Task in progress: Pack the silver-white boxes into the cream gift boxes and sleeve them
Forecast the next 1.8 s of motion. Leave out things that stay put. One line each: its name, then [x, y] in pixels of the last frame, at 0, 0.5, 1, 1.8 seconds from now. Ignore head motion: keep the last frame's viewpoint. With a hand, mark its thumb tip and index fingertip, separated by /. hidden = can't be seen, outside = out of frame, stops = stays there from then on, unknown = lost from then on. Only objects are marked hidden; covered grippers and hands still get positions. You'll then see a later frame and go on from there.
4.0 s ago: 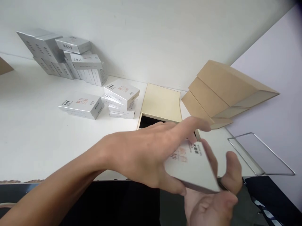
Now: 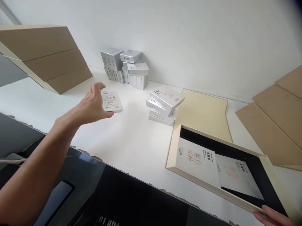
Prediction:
silver-white tea box: [111, 102] [139, 114] [202, 147] [203, 167]
left hand: [117, 114]/[109, 89] [144, 124]/[133, 113] [191, 164]/[184, 141] [203, 181]/[203, 161]

